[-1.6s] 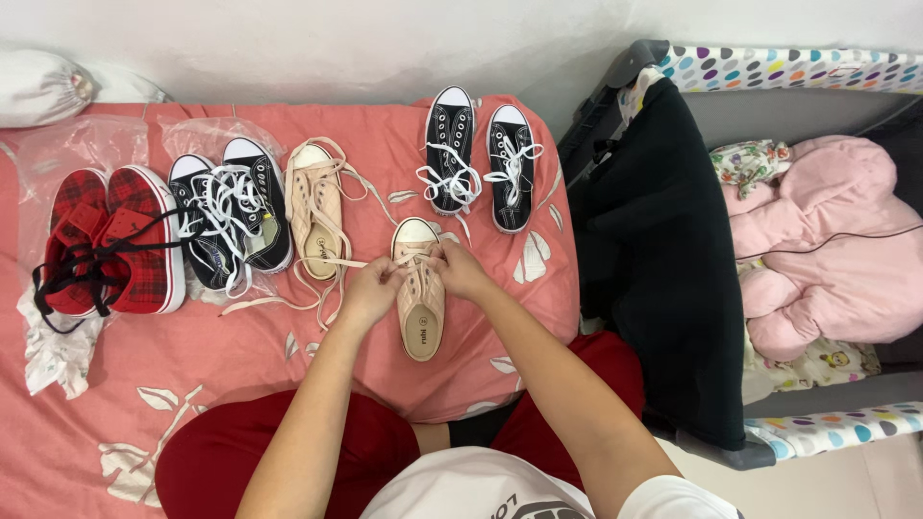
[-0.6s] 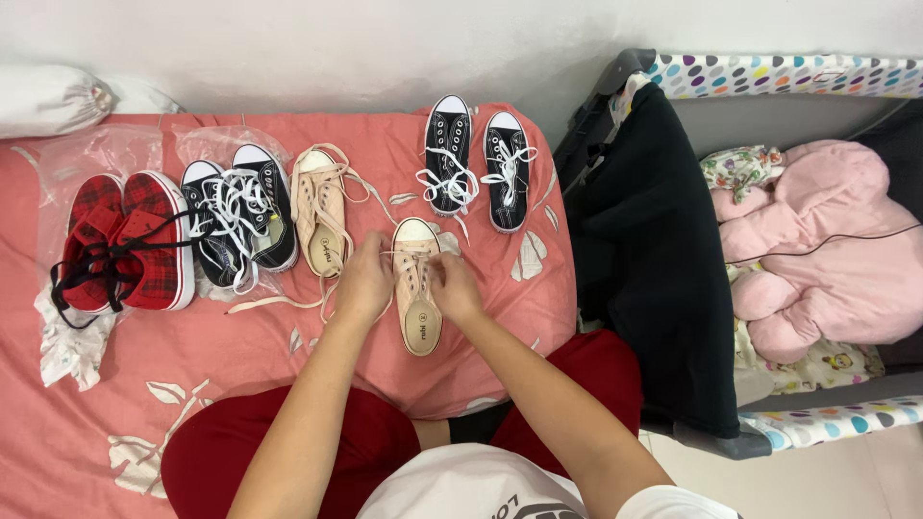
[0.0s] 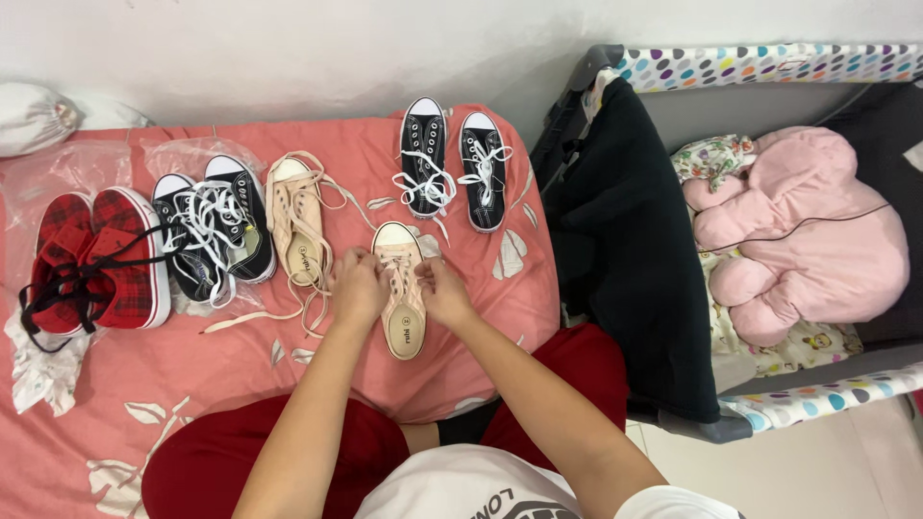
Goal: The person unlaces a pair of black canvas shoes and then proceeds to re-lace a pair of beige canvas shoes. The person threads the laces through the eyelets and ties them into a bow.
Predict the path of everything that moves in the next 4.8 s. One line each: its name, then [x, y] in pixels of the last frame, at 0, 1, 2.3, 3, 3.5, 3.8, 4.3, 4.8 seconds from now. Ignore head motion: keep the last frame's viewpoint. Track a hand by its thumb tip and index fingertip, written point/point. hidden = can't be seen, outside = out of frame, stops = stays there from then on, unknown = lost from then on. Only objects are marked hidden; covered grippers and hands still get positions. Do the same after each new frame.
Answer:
beige canvas shoe: [399, 291] [402, 290] [384, 297] [384, 297] [384, 297] [384, 297] [384, 297] [363, 279]
beige shoelace: [392, 267] [390, 259] [381, 279] [399, 269] [388, 253] [393, 270] [359, 266] [382, 267]
left hand: [391, 275]/[381, 272] [379, 243]/[375, 256] [385, 240]/[404, 239] [400, 212]/[422, 216] [369, 211]/[387, 210] [387, 247]/[392, 218] [315, 247]/[334, 244] [371, 266]/[371, 263]
right hand: [423, 283]/[419, 270] [423, 287]/[420, 271] [335, 324]/[338, 315] [384, 298]/[382, 258] [424, 249]/[414, 241] [400, 252]/[388, 248] [409, 259]/[407, 256] [397, 283]/[410, 277]

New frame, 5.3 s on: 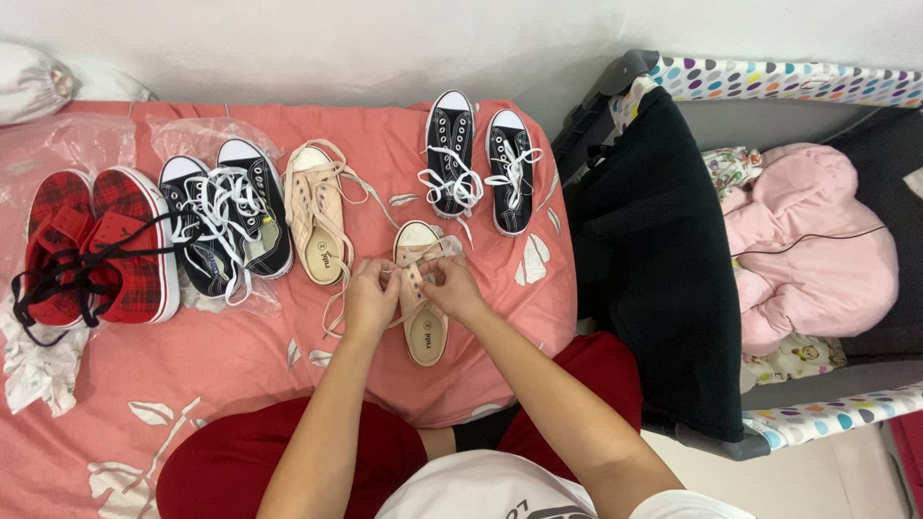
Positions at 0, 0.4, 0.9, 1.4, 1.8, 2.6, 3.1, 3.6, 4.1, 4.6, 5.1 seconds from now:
beige canvas shoe: [421, 294] [418, 294] [421, 297] [429, 300] [449, 305] [459, 307] [452, 300] [450, 307] [437, 306] stops
beige shoelace: [404, 270] [405, 269] [405, 269] [408, 264] [440, 266] [492, 278] [475, 278] [415, 263] [409, 265] [415, 268] [428, 270]
left hand: [398, 273]/[394, 272] [398, 269]/[395, 265] [402, 271]/[398, 267] [398, 269]/[393, 263] [391, 274]/[395, 265] [388, 245]/[383, 243] [390, 266]/[383, 265] [386, 256]/[386, 261] [385, 257]/[384, 262] [391, 258]/[390, 262] [393, 255]/[391, 257]
right hand: [421, 288]/[423, 272] [419, 276]/[412, 271] [414, 275]/[415, 264] [432, 266]/[437, 264] [513, 274]/[511, 277] [619, 273]/[608, 275] [603, 273]/[602, 279] [434, 275]/[434, 263] [421, 268]/[432, 267] [430, 275]/[438, 276] [466, 280]/[476, 282]

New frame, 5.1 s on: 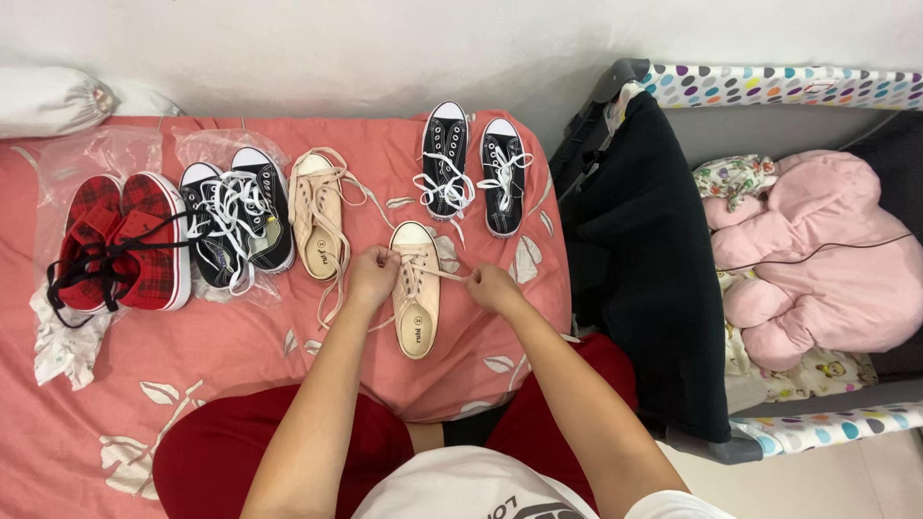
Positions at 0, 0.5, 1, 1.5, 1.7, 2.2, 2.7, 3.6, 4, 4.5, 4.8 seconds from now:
beige shoelace: [430, 271] [433, 270] [426, 270] [429, 266] [433, 262] [449, 270] [470, 250] [495, 242] [497, 240] [453, 270] [444, 267]
left hand: [397, 256]/[395, 258] [420, 276]/[401, 269] [400, 271]/[393, 268] [403, 277]/[396, 275] [405, 279]/[394, 269] [407, 289]/[398, 257] [406, 301]/[395, 266] [400, 299]/[384, 275] [402, 302]/[404, 276] [406, 304]/[406, 281] [406, 308]/[406, 288]
right hand: [466, 281]/[476, 284] [467, 277]/[477, 277] [453, 276]/[459, 283] [466, 267]/[467, 281] [475, 259]/[476, 275] [498, 281]/[498, 294] [561, 249]/[542, 258] [617, 249]/[602, 235] [614, 236]/[608, 226] [527, 268]/[525, 261] [498, 295]/[491, 278]

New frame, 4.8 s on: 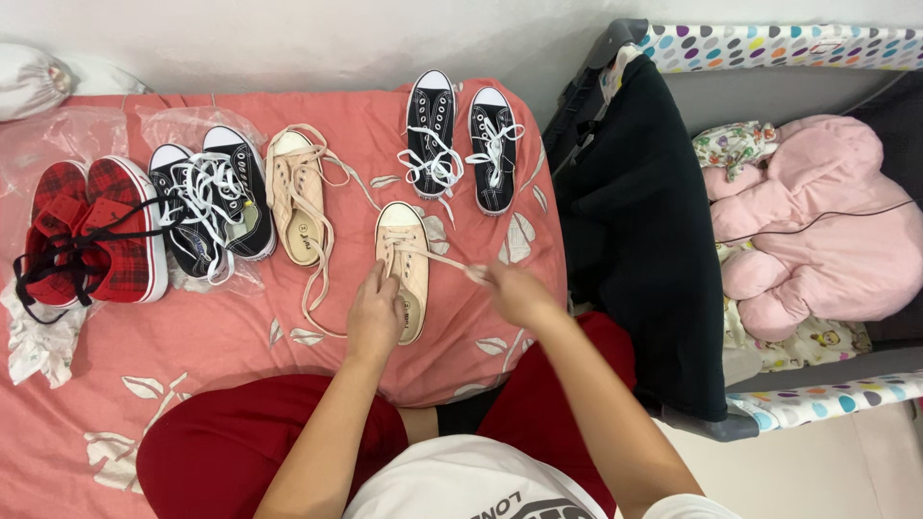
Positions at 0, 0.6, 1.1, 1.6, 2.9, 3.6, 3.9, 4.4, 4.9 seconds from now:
beige shoelace: [434, 257] [408, 257] [432, 272] [434, 250] [411, 249] [411, 251] [409, 251] [386, 268] [346, 265]
left hand: [395, 300]/[395, 279] [396, 301]/[395, 278] [402, 282]/[395, 267] [409, 268]/[398, 252] [409, 269]/[410, 255] [406, 269]/[403, 264] [400, 283]/[399, 278] [362, 285]/[361, 281] [238, 281]/[237, 273]
right hand: [491, 284]/[484, 267] [416, 273]/[426, 267] [478, 211]/[479, 202] [480, 252]/[484, 246] [420, 256]/[435, 246] [408, 267]/[426, 242] [412, 270]/[425, 239] stops

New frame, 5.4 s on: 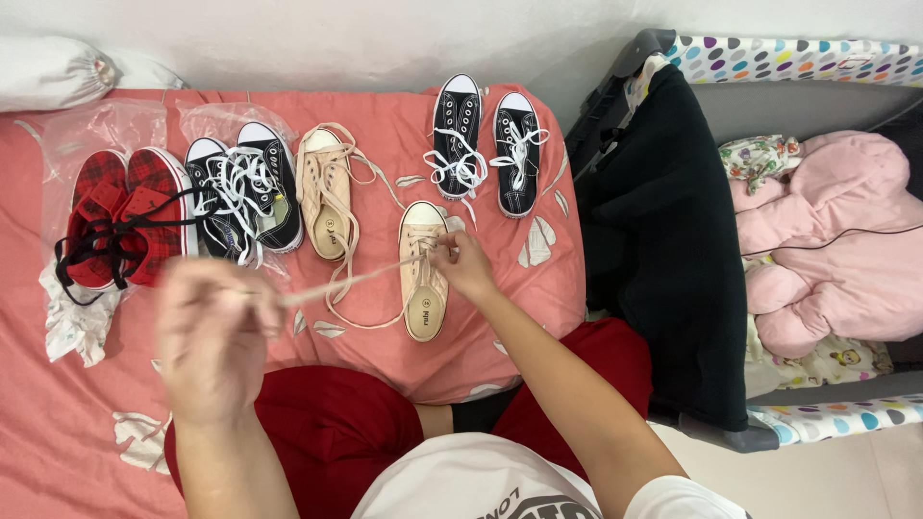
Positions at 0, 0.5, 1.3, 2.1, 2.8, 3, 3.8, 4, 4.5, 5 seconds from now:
beige shoelace: [368, 275] [420, 254] [424, 246] [424, 243] [424, 248] [423, 251] [421, 249] [419, 249] [417, 260] [413, 247]
left hand: [240, 294]/[244, 302] [417, 285]/[418, 266] [421, 266]/[422, 252] [426, 265]/[425, 254] [420, 274]/[420, 259] [426, 286]/[423, 276] [428, 285]/[418, 265] [420, 284]/[418, 272] [411, 273]/[402, 273] [387, 242]/[393, 237]
right hand: [431, 258]/[442, 239] [433, 250]/[438, 248] [438, 234]/[438, 241] [440, 230]/[440, 238] [437, 248]/[439, 248] [432, 255]/[439, 245] [441, 264]/[439, 244] [443, 265]/[437, 249] [442, 268]/[436, 262] [440, 270]/[432, 268]

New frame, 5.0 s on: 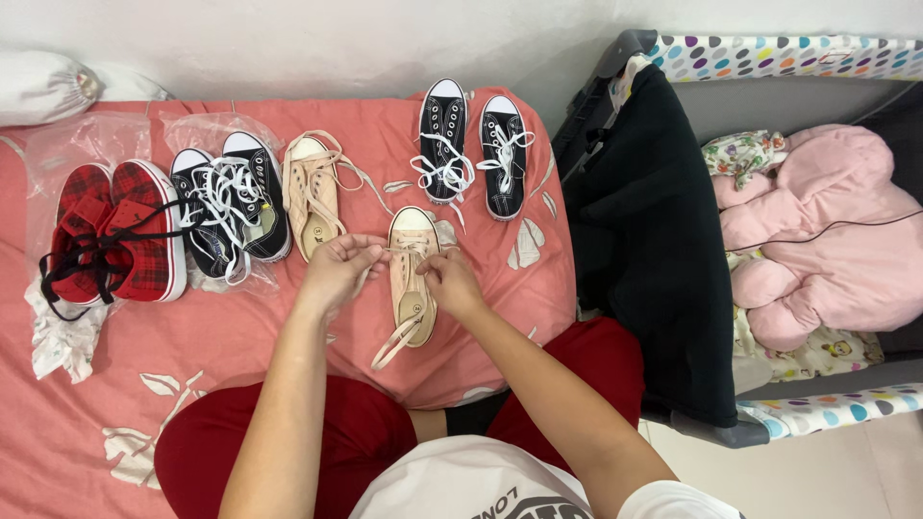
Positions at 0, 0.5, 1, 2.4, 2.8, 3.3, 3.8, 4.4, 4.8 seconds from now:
beige canvas shoe: [414, 277] [425, 271] [416, 272] [417, 261] [422, 266] [422, 266] [427, 259] [419, 261] [420, 267]
beige shoelace: [402, 252] [365, 232] [330, 239] [408, 263] [411, 261] [413, 255] stops
left hand: [376, 248]/[381, 242] [288, 228]/[299, 214] [283, 245]/[294, 227] [398, 271]/[403, 264] [402, 266]/[402, 262] [399, 257]/[396, 254] [412, 251]/[399, 249] stops
right hand: [430, 274]/[422, 272] [438, 264]/[434, 261] [310, 317]/[313, 317] [415, 277]/[422, 261] [426, 282]/[425, 270] [429, 283]/[425, 270] [425, 293]/[415, 284] [418, 263]/[414, 254] [427, 256]/[432, 253]

